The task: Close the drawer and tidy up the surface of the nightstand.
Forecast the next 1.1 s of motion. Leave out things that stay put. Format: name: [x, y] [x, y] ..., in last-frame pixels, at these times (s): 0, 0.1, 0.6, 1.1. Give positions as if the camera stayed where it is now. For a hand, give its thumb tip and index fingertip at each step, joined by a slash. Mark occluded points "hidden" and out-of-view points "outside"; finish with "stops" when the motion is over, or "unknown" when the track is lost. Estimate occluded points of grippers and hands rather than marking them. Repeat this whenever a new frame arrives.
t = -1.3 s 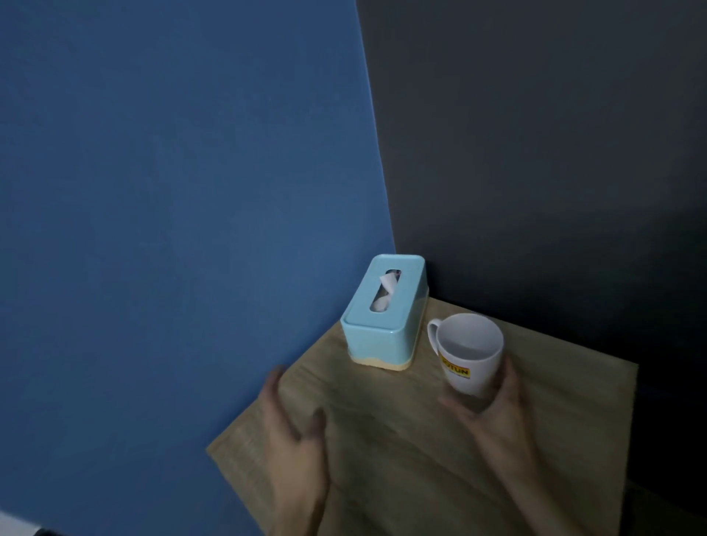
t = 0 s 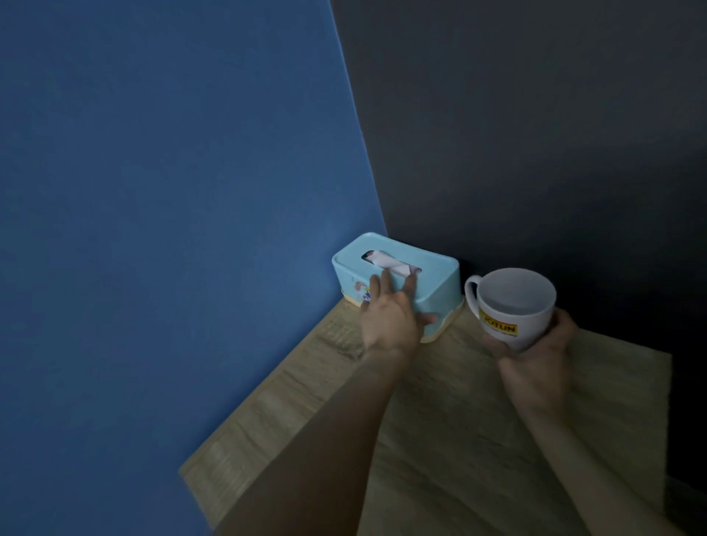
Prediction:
white mug with yellow logo: [515, 308] [513, 307] [504, 303] [494, 294]
left hand: [435, 310]/[413, 264] [437, 308]/[413, 261] [438, 290]/[414, 255] [434, 284]/[416, 250]
right hand: [488, 339]/[552, 304] [486, 338]/[549, 303] [482, 336]/[537, 301] [475, 330]/[522, 297]

